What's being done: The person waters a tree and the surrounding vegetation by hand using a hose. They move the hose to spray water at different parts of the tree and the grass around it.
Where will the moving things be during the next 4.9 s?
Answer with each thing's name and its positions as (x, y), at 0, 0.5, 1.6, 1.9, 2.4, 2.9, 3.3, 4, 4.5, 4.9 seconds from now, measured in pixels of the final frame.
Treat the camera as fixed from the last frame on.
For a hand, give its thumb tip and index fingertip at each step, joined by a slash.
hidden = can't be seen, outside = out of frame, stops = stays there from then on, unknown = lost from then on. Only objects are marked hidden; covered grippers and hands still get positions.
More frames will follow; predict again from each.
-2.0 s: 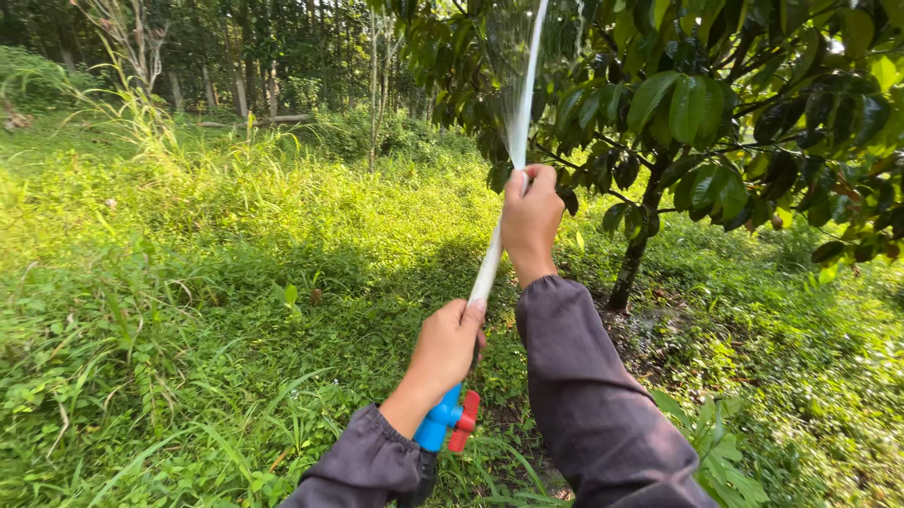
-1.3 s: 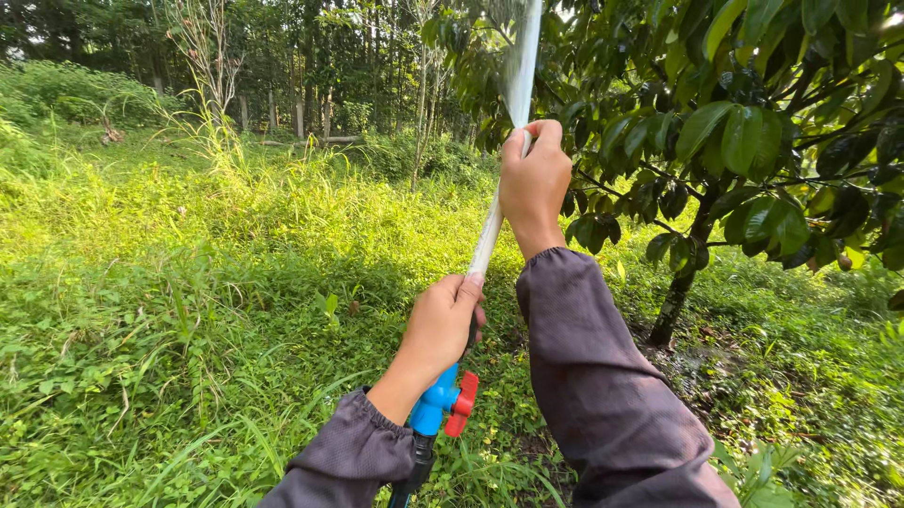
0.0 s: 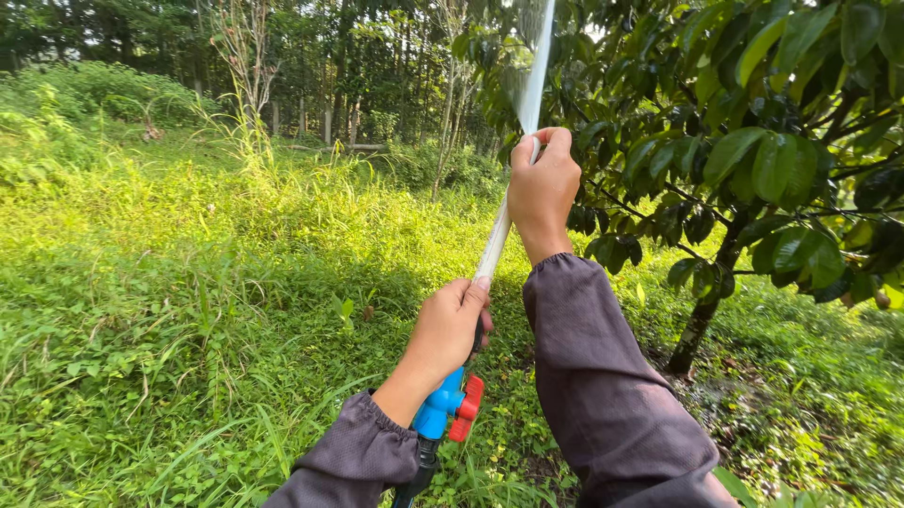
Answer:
hose with white end and blue-red valve: (486, 271) (489, 259) (482, 256) (475, 260) (473, 288) (506, 323) (579, 422) outside outside outside
left hand: (485, 279)/(487, 308) (489, 271)/(492, 300) (481, 266)/(486, 295) (476, 271)/(478, 301) (472, 299)/(474, 326) (504, 334)/(501, 362) (576, 433)/(565, 462) outside outside outside
right hand: (527, 135)/(537, 142) (536, 120)/(546, 127) (523, 110)/(532, 118) (514, 121)/(523, 128) (509, 164)/(519, 169) (553, 206)/(564, 210) (650, 320)/(656, 326) outside outside outside

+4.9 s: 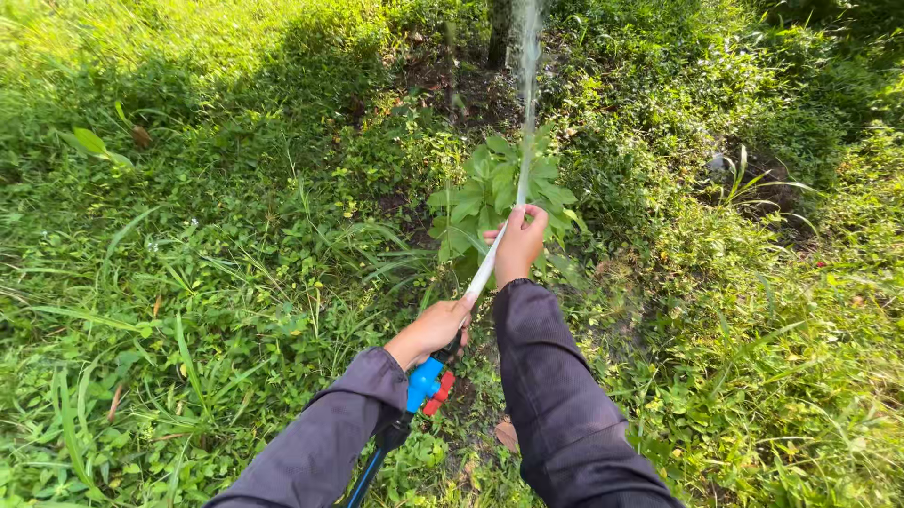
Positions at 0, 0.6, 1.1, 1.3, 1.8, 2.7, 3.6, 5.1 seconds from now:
hose with white end and blue-red valve: (472, 292) (416, 271) (324, 261) (327, 251) (331, 179) (249, 141) (265, 125) (270, 141)
left hand: (469, 295)/(463, 326) (406, 279)/(410, 303) (313, 263)/(316, 288) (314, 253)/(319, 276) (321, 175)/(322, 196) (238, 137)/(239, 155) (253, 120)/(253, 138) (257, 136)/(250, 153)
right hand: (519, 206)/(520, 207) (464, 176)/(467, 175) (371, 181)/(376, 183) (376, 176)/(380, 179) (378, 122)/(380, 124) (295, 91)/(298, 94) (310, 76)/(313, 79) (317, 97)/(322, 101)

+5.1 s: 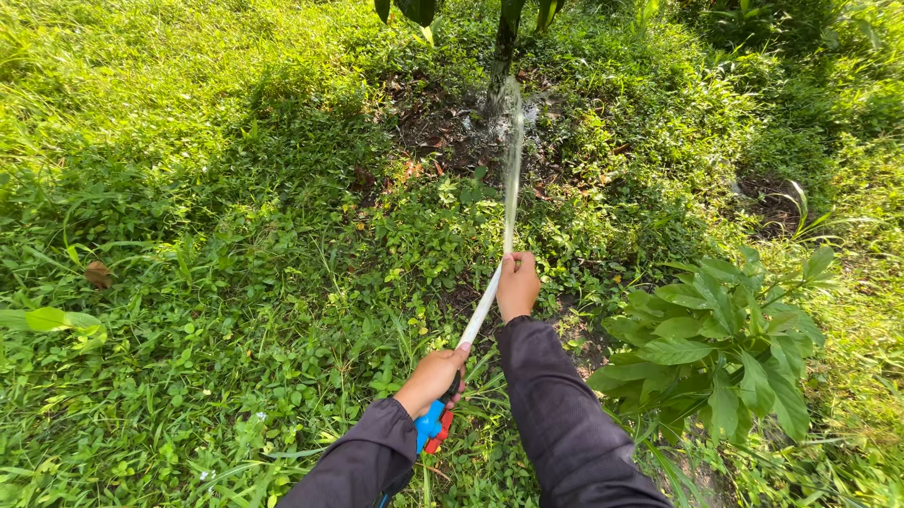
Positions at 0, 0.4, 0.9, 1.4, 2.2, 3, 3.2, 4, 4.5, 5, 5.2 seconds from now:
hose with white end and blue-red valve: (468, 339) (462, 341) (461, 340) (468, 343) (462, 347) (459, 363) stops
left hand: (465, 345)/(461, 375) (461, 347)/(457, 376) (461, 346)/(455, 375) (467, 350)/(461, 377) (462, 354)/(456, 379) (459, 367)/(454, 395) (458, 374)/(453, 401) stops
right hand: (509, 256)/(512, 259) (504, 258)/(507, 260) (503, 256)/(505, 259) (509, 261)/(513, 264) (503, 264)/(506, 266) (500, 281)/(502, 284) (500, 286)/(501, 290) stops

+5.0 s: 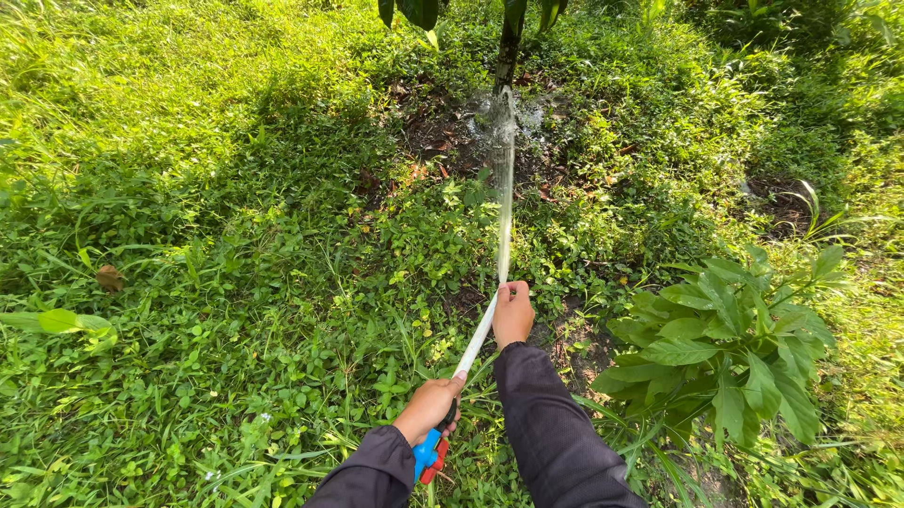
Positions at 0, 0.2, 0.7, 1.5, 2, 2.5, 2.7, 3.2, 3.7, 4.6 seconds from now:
hose with white end and blue-red valve: (462, 370) (463, 369) (462, 374) (458, 382) (459, 382) (460, 384) (459, 384) (455, 350) (464, 329) (476, 353)
left hand: (463, 373)/(456, 404) (464, 373)/(458, 402) (463, 378)/(457, 408) (459, 387)/(453, 415) (460, 387)/(453, 415) (460, 389)/(455, 418) (458, 390)/(453, 418) (455, 358)/(452, 383) (462, 337)/(461, 364) (474, 362)/(470, 388)
right hand: (504, 287)/(506, 291) (506, 286)/(507, 291) (503, 290)/(505, 295) (498, 298)/(501, 303) (501, 299)/(503, 303) (501, 302)/(503, 305) (498, 302)/(501, 307) (499, 259)/(504, 260) (513, 230)/(517, 231) (526, 264)/(529, 266)

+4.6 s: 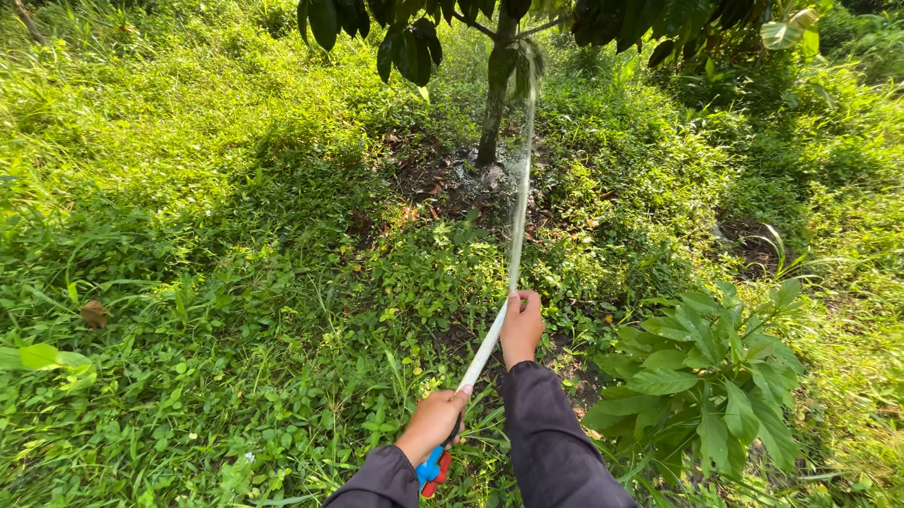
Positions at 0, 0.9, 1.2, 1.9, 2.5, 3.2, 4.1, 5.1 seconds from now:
hose with white end and blue-red valve: (468, 381) (397, 382) (391, 383) (361, 365) (351, 363) (377, 338) (448, 357) (496, 341)
left hand: (467, 389)/(463, 415) (396, 388)/(397, 417) (390, 389)/(391, 417) (360, 371)/(365, 398) (351, 369)/(357, 395) (375, 345)/(382, 370) (448, 363)/(445, 388) (496, 346)/(491, 374)
right hand: (514, 295)/(517, 297) (425, 289)/(429, 289) (417, 289)/(420, 289) (381, 265)/(386, 266) (368, 261)/(371, 263) (400, 233)/(403, 235) (489, 266)/(494, 267) (556, 251)/(557, 256)

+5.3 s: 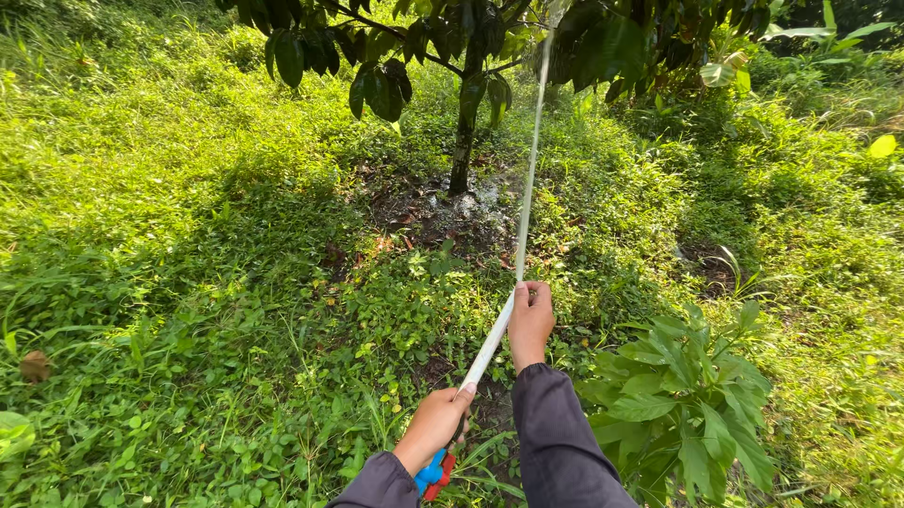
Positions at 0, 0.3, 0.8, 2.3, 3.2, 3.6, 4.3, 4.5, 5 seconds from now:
hose with white end and blue-red valve: (470, 380) (460, 375) (443, 372) (434, 445) (437, 454) (440, 451) (433, 462) (430, 461) (423, 463)
left hand: (469, 387)/(465, 416) (456, 384)/(456, 413) (442, 378)/(443, 405) (435, 449)/(430, 482) (437, 457)/(434, 491) (441, 452)/(438, 489) (433, 459)/(430, 497) (431, 460)/(427, 498) (423, 464)/(421, 499)
right hand: (522, 286)/(524, 289) (508, 277)/(511, 280) (489, 266)/(492, 268) (472, 351)/(475, 353) (475, 366)/(477, 370) (476, 364)/(481, 370) (465, 374)/(470, 379) (463, 374)/(468, 379) (456, 373)/(459, 379)

